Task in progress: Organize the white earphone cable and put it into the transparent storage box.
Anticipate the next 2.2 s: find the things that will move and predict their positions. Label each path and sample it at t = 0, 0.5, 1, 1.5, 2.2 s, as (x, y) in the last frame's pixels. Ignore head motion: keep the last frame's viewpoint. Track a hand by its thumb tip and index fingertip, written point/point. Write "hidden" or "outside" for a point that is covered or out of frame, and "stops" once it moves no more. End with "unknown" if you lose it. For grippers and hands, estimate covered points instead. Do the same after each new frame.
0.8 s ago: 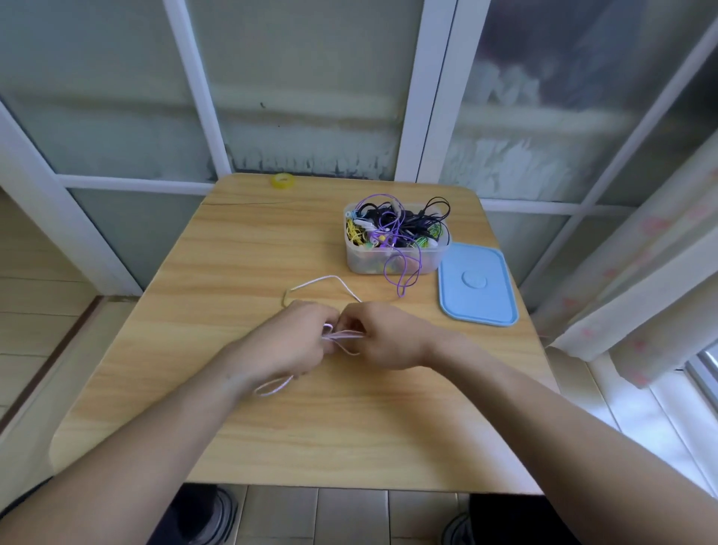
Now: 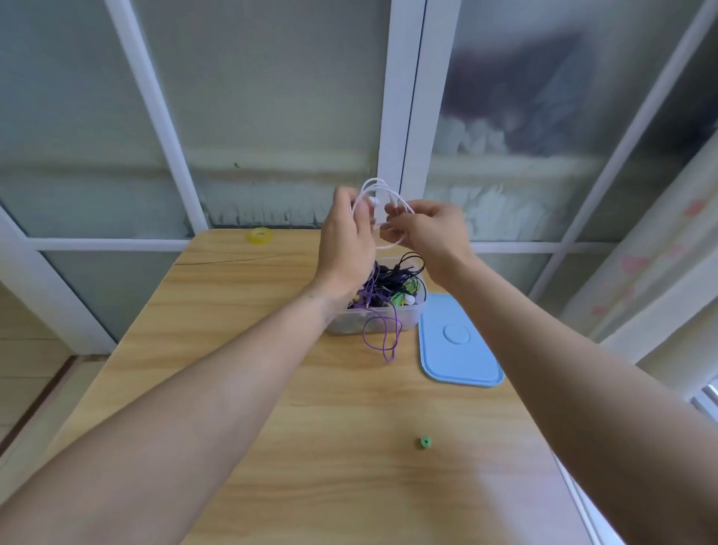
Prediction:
white earphone cable: (380, 209) (367, 269) (382, 277) (384, 272) (374, 275)
left hand: (361, 202)/(367, 210) (358, 276)/(368, 251) (391, 311)/(379, 256) (385, 287)/(364, 267) (387, 295)/(358, 252)
right hand: (391, 223)/(384, 218) (369, 272)/(365, 268) (388, 303)/(376, 268) (426, 455)/(431, 445) (402, 250)/(411, 265)

